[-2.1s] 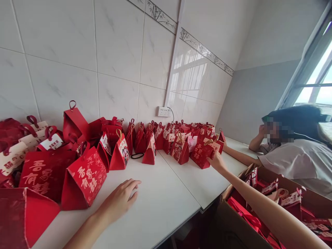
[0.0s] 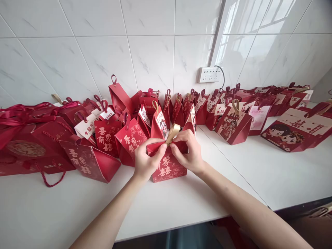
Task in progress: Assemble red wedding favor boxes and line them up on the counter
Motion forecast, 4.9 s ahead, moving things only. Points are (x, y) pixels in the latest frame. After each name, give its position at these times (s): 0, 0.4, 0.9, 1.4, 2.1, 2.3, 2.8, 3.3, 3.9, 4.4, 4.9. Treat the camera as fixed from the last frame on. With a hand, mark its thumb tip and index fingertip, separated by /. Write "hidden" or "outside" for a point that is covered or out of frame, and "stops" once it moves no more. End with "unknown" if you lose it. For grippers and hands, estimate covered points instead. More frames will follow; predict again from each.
left hand: (165, 144)/(165, 143) (164, 147)/(167, 137) (165, 144)/(167, 143) (165, 142)/(161, 145) (163, 145)/(166, 143) (162, 148)/(168, 137) (162, 148)/(166, 135) stops

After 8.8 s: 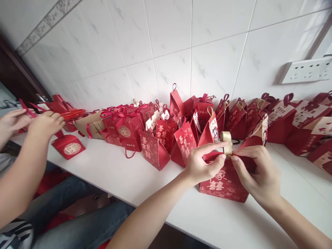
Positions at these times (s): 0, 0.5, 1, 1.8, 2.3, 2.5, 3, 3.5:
left hand: (225, 156)/(229, 144) (225, 156)/(229, 144) (223, 153)/(228, 143) (223, 152)/(227, 140) (224, 151)/(224, 140) stops

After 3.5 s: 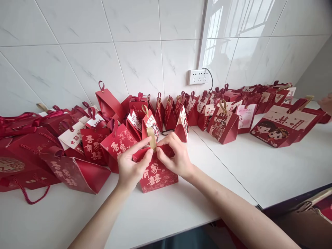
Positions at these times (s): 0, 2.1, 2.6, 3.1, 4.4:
red favor box with gold characters and gold ribbon: (157, 170) (155, 177) (152, 179) (153, 178) (154, 172)
left hand: (151, 149)/(150, 138) (155, 155)/(156, 139) (156, 155)/(155, 136) (153, 155)/(154, 140) (150, 150)/(152, 138)

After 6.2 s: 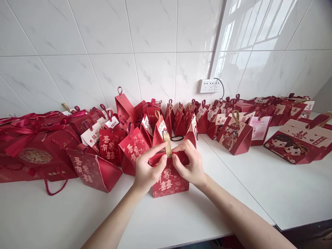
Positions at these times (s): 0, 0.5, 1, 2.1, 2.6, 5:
left hand: (166, 154)/(168, 143) (165, 154)/(167, 143) (167, 154)/(167, 143) (167, 153)/(167, 142) (156, 155)/(155, 135) unknown
right hand: (174, 154)/(173, 155) (174, 154)/(173, 155) (174, 153)/(173, 155) (174, 153)/(175, 155) (177, 160)/(177, 138) unknown

